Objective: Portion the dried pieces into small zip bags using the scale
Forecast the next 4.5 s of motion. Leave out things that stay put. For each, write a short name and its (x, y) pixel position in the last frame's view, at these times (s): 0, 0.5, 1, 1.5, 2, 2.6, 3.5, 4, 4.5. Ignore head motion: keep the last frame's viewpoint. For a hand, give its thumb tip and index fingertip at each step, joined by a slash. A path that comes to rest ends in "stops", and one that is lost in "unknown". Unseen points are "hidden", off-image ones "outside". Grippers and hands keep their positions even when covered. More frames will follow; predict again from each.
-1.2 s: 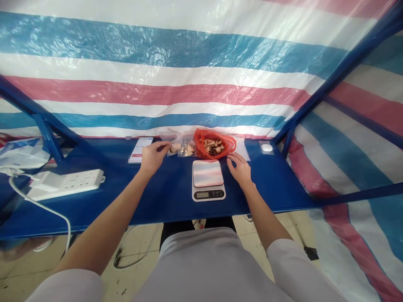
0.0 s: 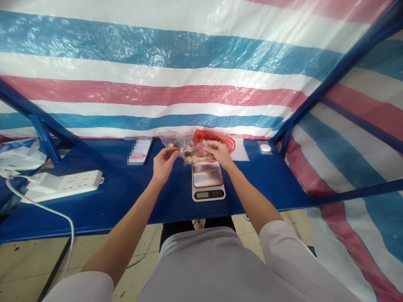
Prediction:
small clear zip bag: (196, 154) (196, 156) (196, 155) (197, 154) (198, 154) (197, 154) (198, 153) (193, 150) (201, 146)
left hand: (180, 152)/(177, 150) (197, 156)/(197, 154) (200, 146)/(197, 151) (200, 146)/(199, 150) (201, 148)/(198, 151) (201, 147)/(198, 151) (196, 149)/(193, 152) (193, 151)/(192, 143) (199, 157)/(199, 147)
right hand: (203, 146)/(201, 144) (197, 146)/(195, 145) (200, 149)/(198, 145) (199, 151)/(197, 148) (202, 150)/(200, 153) (199, 150)/(199, 151) (203, 149)/(201, 153) (201, 145)/(201, 149) (209, 136)/(207, 137)

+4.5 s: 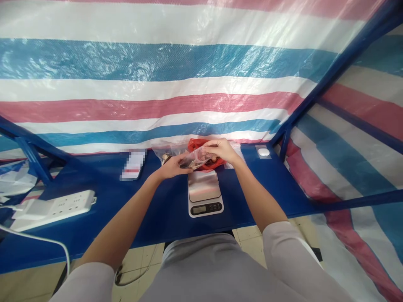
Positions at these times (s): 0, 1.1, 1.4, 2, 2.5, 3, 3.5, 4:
small clear zip bag: (195, 159) (206, 141) stops
left hand: (194, 171)/(194, 158) (203, 146)/(193, 146) (204, 146)/(195, 147) (205, 139)/(199, 138) (203, 133)/(200, 137) (205, 136)/(202, 133) (206, 137)/(198, 138) (205, 134)/(201, 136)
right hand: (203, 149)/(201, 149) (218, 137)/(216, 137) (218, 138)/(216, 137) (216, 143)/(213, 144) (213, 146)/(210, 146) stops

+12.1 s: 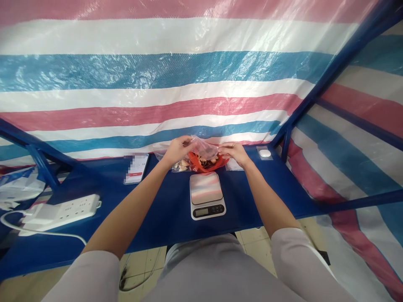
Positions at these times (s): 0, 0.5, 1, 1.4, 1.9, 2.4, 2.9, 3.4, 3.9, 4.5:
small clear zip bag: (204, 148) (211, 155) (216, 158) (215, 158) (217, 153) (213, 156) (227, 159) (240, 158) (236, 155) (235, 154)
left hand: (197, 143)/(196, 144) (201, 154)/(199, 159) (209, 164)/(207, 163) (210, 159)/(207, 161) (212, 157)/(208, 159) (213, 156)/(210, 159) (227, 156)/(223, 159) (233, 162)/(232, 155) (242, 172)/(242, 167) (242, 172)/(241, 167)
right hand: (218, 149)/(218, 148) (221, 155)/(221, 154) (224, 155)/(223, 152) (230, 160)/(231, 155) (218, 166)/(218, 165) (222, 169)/(222, 167) (233, 150)/(233, 147) (244, 146)/(242, 144) (238, 145)/(237, 143) (235, 156)/(231, 154)

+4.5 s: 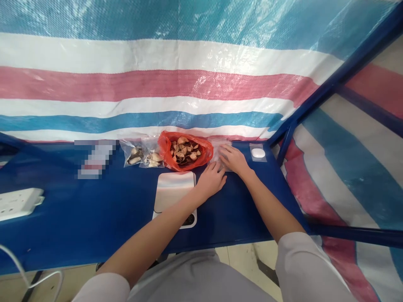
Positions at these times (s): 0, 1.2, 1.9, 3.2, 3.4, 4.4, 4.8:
small zip bag of dried pieces: (152, 156) (152, 156) (152, 156) (152, 156) (154, 154) (131, 164) (155, 171)
left hand: (225, 176)/(226, 168) (222, 183)/(223, 173) (148, 182)/(149, 171) (157, 168)/(161, 155) (158, 165)/(161, 156) (125, 168)/(129, 157) (140, 171)/(149, 165)
right hand: (220, 155)/(217, 151) (226, 166)/(222, 161) (209, 180)/(207, 173) (207, 179)/(206, 170) unknown

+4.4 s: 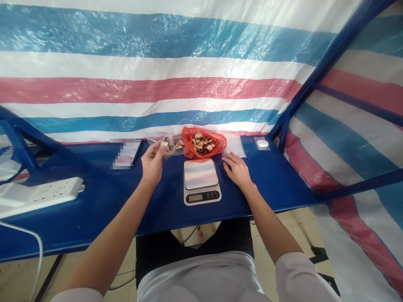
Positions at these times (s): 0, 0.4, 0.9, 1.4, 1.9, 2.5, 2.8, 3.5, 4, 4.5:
small zip bag of dried pieces: (167, 146) (186, 151) (191, 154) (193, 159) (190, 159) (189, 151) (189, 150) (190, 153) (189, 157) (187, 158)
left hand: (166, 146)/(165, 141) (177, 148)/(182, 146) (180, 150)/(186, 148) (173, 154)/(173, 154) (190, 153)/(190, 151) (191, 148)/(190, 146) (193, 149)/(189, 148) (192, 153)/(192, 152) (190, 146)/(190, 153) (193, 147)/(190, 151)
right hand: (225, 163)/(220, 159) (213, 149)/(209, 143) (204, 146)/(204, 143) (199, 148)/(200, 146) (193, 147)/(191, 146) (191, 139)/(192, 138) (194, 140)/(194, 138) (191, 147)/(191, 144) (191, 150)/(190, 153) (192, 151)/(190, 153)

